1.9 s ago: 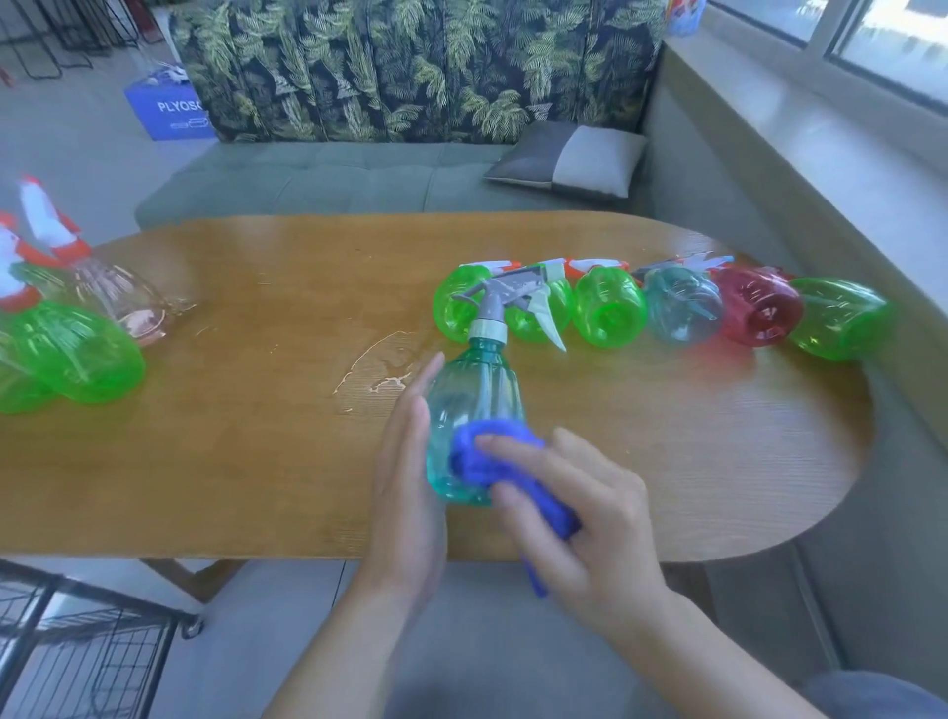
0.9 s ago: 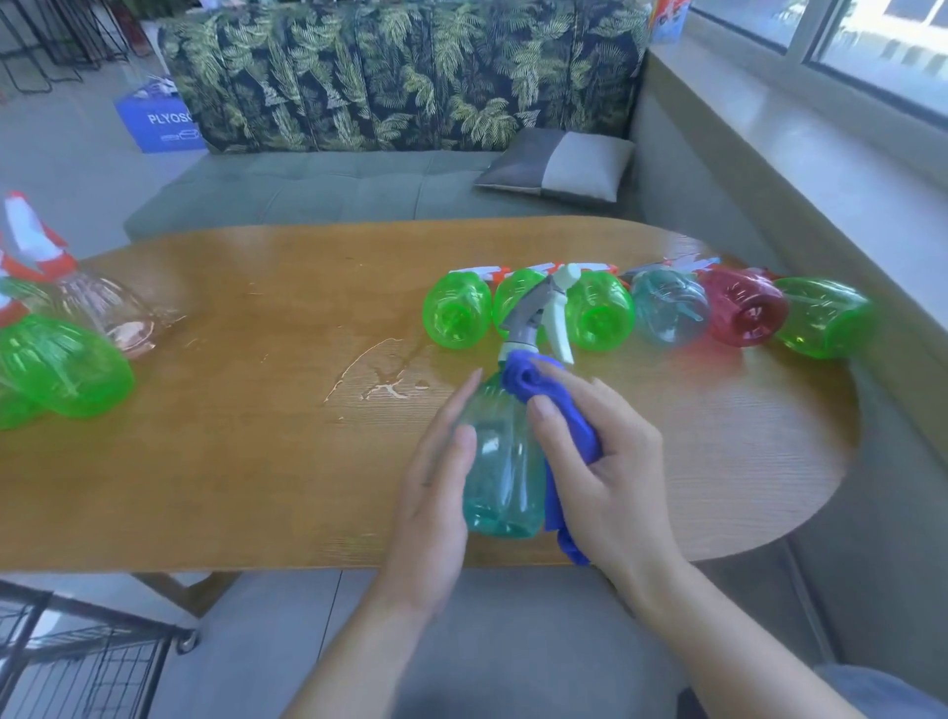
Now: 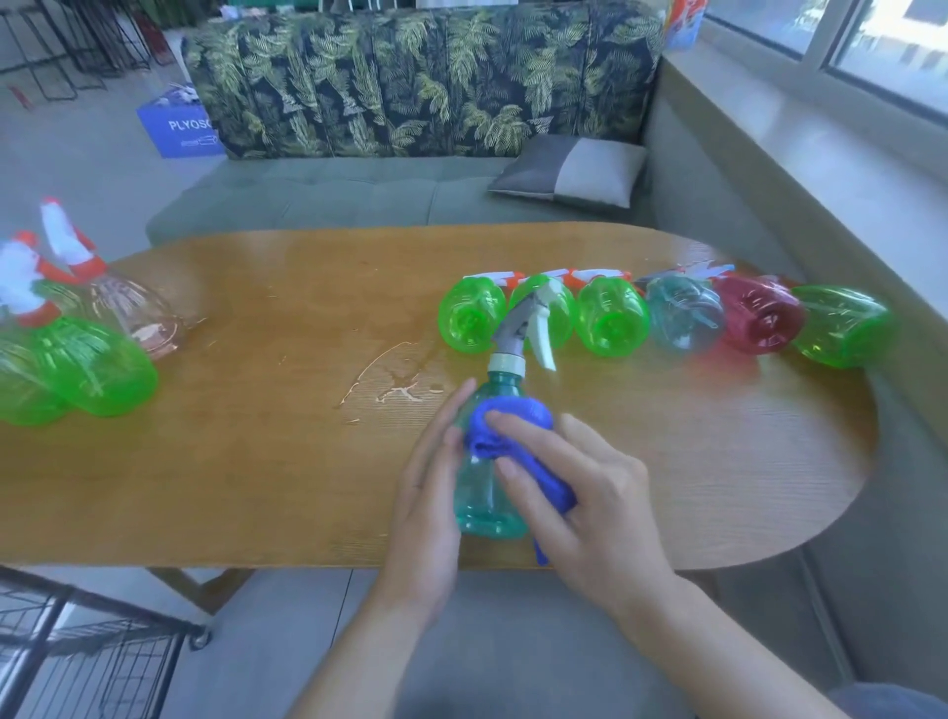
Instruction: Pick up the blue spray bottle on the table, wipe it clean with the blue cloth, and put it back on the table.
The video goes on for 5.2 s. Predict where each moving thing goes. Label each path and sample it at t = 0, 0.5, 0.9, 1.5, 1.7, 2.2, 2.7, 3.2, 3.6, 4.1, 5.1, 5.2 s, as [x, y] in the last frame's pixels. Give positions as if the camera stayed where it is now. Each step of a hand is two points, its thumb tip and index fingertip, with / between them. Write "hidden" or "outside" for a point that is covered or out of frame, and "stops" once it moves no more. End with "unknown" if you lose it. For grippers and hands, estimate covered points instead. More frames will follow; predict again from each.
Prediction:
blue-teal spray bottle: [499, 430] [521, 446] [469, 419] [481, 418] [479, 415] [489, 421] [511, 430] [483, 419] [497, 442] [481, 419] [510, 442] [509, 441]
blue cloth: [521, 449] [581, 445] [478, 504] [551, 489] [549, 485] [551, 465] [577, 432] [486, 498] [545, 459] [558, 463] [573, 481] [578, 481]
left hand: [465, 420]/[481, 373] [485, 431]/[504, 383] [439, 409]/[447, 367] [507, 463]/[469, 371] [487, 445]/[450, 366] [503, 443]/[466, 373] [486, 435]/[488, 376] [450, 427]/[465, 375] [471, 431]/[489, 388] [483, 413]/[461, 371] [567, 512]/[501, 403] [561, 512]/[504, 403]
right hand: [510, 447]/[498, 408] [563, 413]/[538, 409] [457, 519]/[443, 479] [553, 428]/[525, 418] [550, 437]/[525, 404] [548, 441]/[537, 388] [570, 402]/[556, 359] [484, 508]/[466, 471] [531, 441]/[512, 407] [551, 434]/[531, 400] [556, 448]/[550, 414] [554, 447]/[548, 415]

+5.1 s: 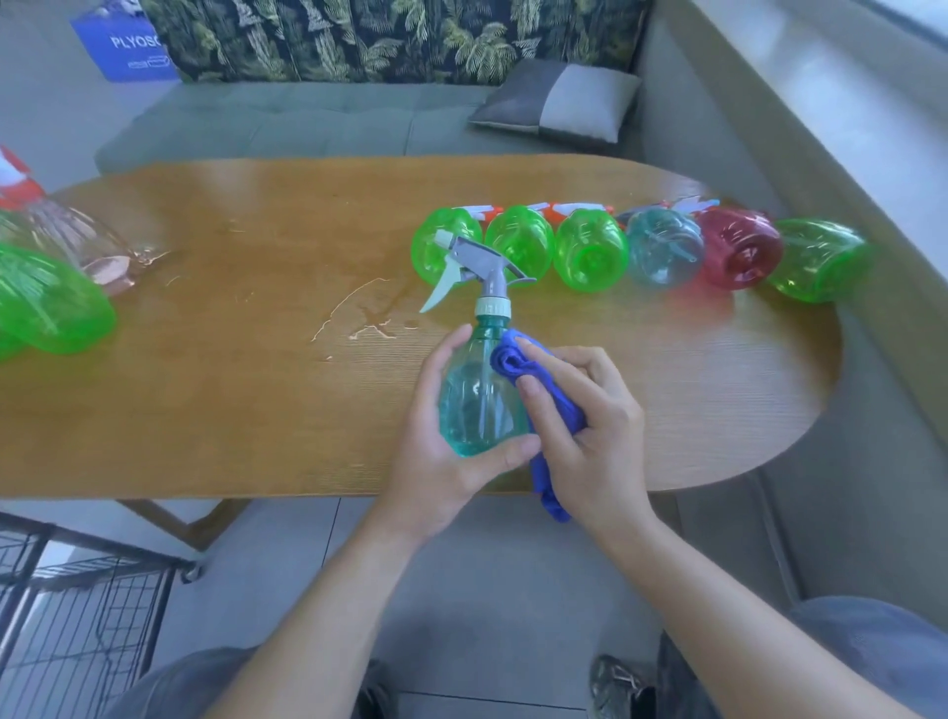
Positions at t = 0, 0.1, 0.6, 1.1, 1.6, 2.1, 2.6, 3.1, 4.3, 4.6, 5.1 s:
blue-teal spray bottle: [483, 371] [483, 370] [511, 380] [517, 384] [527, 380] [535, 385] [538, 387] [527, 384] [535, 378] stops
blue cloth: [545, 408] [549, 407] [592, 333] [588, 340] [609, 323] [605, 307] [604, 296] [598, 317] [678, 346] [633, 303] [636, 260]
left hand: [538, 438]/[475, 333] [532, 438]/[478, 333] [535, 442]/[498, 336] [542, 447]/[504, 342] [548, 452]/[516, 342] [552, 458]/[527, 345] [556, 460]/[527, 347] [548, 456]/[520, 346] [561, 455]/[527, 339] stops
right hand: [529, 376]/[524, 342] [526, 374]/[521, 343] [569, 308]/[574, 283] [563, 314]/[561, 286] [578, 301]/[578, 273] [578, 280]/[584, 252] [575, 283]/[580, 252] [566, 299]/[567, 271] [634, 294]/[625, 288] [611, 258]/[592, 245] [623, 249]/[623, 217]

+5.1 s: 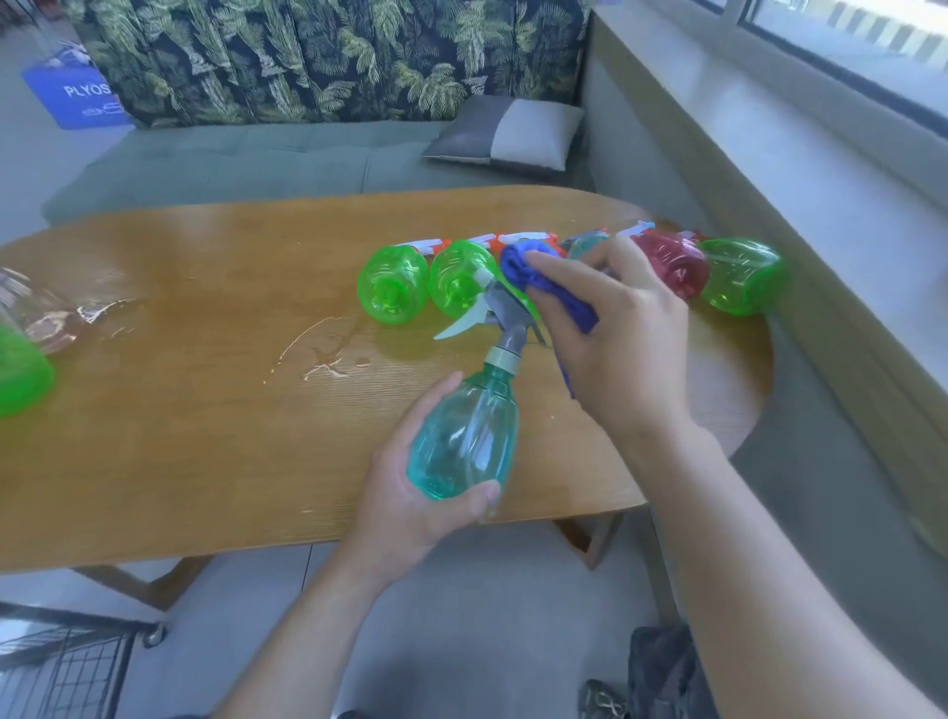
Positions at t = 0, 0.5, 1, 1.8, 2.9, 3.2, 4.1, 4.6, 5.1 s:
blue-teal spray bottle: [472, 414] [473, 413] [408, 374] [403, 382] [416, 390] [430, 394] [440, 404] stops
blue cloth: [554, 293] [543, 306] [484, 439] [475, 439] [490, 448] [492, 406] [486, 355] [530, 324] [562, 368]
left hand: [499, 490]/[465, 379] [498, 484]/[466, 376] [430, 415]/[384, 338] [401, 392]/[381, 340] [434, 415]/[396, 353] [472, 448]/[409, 358] [478, 459]/[422, 364] [480, 462]/[431, 363] [476, 453]/[426, 358]
right hand: [540, 283]/[539, 254] [526, 292]/[525, 264] [476, 380]/[459, 371] [467, 386]/[447, 364] [474, 401]/[464, 378] [465, 379]/[464, 349] [459, 347]/[454, 322] [508, 305]/[510, 278] [528, 346]/[523, 324]

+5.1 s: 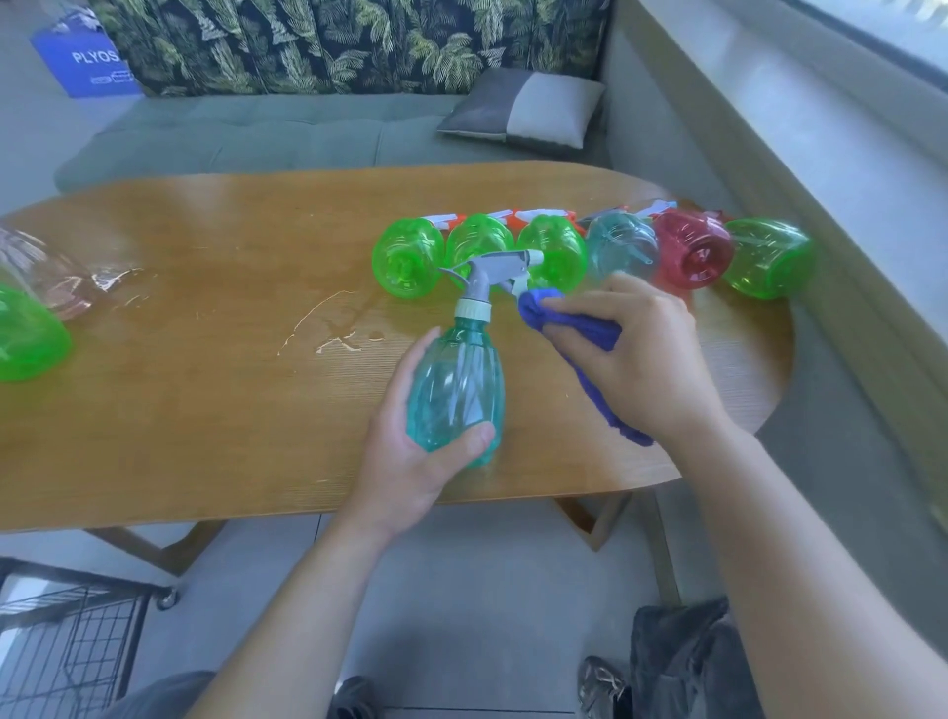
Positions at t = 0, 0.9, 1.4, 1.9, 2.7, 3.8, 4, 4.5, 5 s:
blue-teal spray bottle: [459, 371] [463, 373] [463, 374] [424, 354] hidden hidden hidden hidden hidden
blue cloth: [584, 344] [584, 310] [594, 306] [540, 391] [668, 480] hidden hidden hidden hidden
left hand: [494, 426]/[445, 330] [499, 432]/[451, 331] [498, 433]/[452, 331] [456, 382]/[411, 322] [540, 497]/[329, 132] unknown
right hand: [550, 320]/[545, 299] [563, 278]/[561, 256] [578, 274]/[579, 248] [505, 349]/[496, 318] [593, 263]/[529, 301] unknown

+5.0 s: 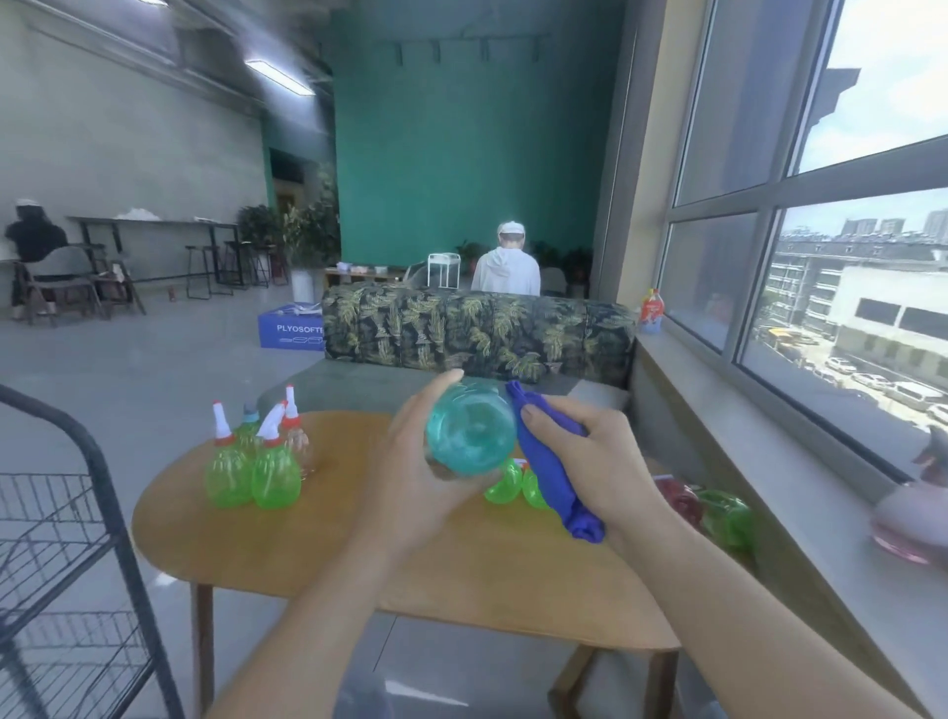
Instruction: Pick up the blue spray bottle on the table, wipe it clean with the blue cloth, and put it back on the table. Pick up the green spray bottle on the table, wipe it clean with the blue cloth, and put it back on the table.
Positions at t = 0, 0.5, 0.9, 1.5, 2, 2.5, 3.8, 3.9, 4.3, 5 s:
blue-teal spray bottle: [471, 428] [453, 460] [422, 503] [381, 512] [358, 465] [341, 444] stops
blue cloth: [550, 464] [511, 523] [470, 553] [423, 553] [419, 535] [432, 523] [570, 542] [569, 544] [548, 557] [582, 614]
green spray bottle: [502, 483] [502, 483] [502, 483] [502, 483] [502, 483] [502, 483] [501, 479] [497, 478] [506, 485] [538, 549]
left hand: [504, 474]/[466, 373] [449, 466]/[457, 444] [443, 532]/[400, 474] [393, 542]/[369, 499] [367, 489]/[341, 461] [352, 468]/[326, 446] [512, 502]/[492, 461] [508, 498]/[487, 459] [507, 508]/[479, 483] [516, 540]/[523, 525]
right hand: [528, 410]/[513, 416] [494, 482]/[489, 498] [459, 519]/[448, 521] [414, 520]/[406, 525] [409, 506]/[403, 504] [424, 497]/[419, 496] [562, 511]/[559, 505] [561, 513]/[559, 506] [541, 525]/[531, 521] [580, 579]/[563, 553]

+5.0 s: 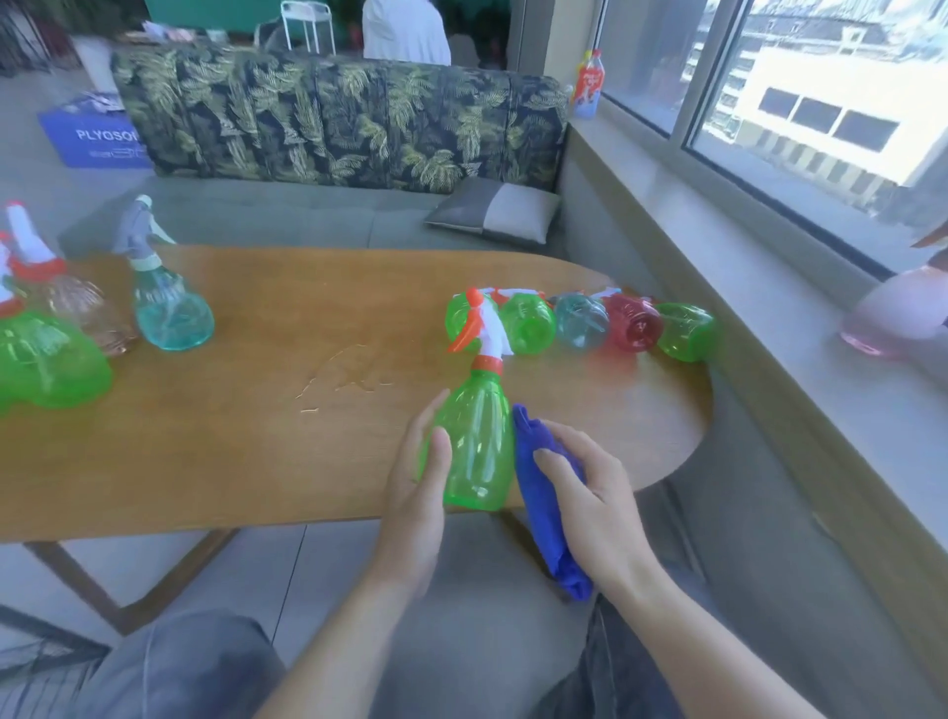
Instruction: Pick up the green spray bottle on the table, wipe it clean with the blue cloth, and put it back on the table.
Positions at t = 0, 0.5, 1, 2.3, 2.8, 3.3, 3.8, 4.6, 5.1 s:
blue cloth: [547, 501] [499, 401] [443, 489] [462, 439] [530, 469] [514, 471] [495, 390] [474, 397] [458, 463]
green spray bottle: [478, 422] [461, 425] [435, 417] [443, 434] [447, 421] [457, 418] [461, 425] [443, 425] [451, 420]
left hand: [445, 419]/[452, 387] [425, 409]/[445, 373] [358, 417]/[422, 381] [388, 411]/[433, 388] [453, 424]/[438, 387] [428, 428]/[435, 375] [436, 419]/[444, 377] [404, 412]/[428, 378] [402, 410]/[434, 386]
right hand: [539, 451]/[518, 425] [480, 376]/[465, 354] [437, 498]/[416, 476] [447, 437]/[437, 409] [520, 425]/[512, 398] [519, 418]/[507, 393] [490, 378]/[480, 347] [460, 391]/[451, 359] [467, 470]/[445, 439]

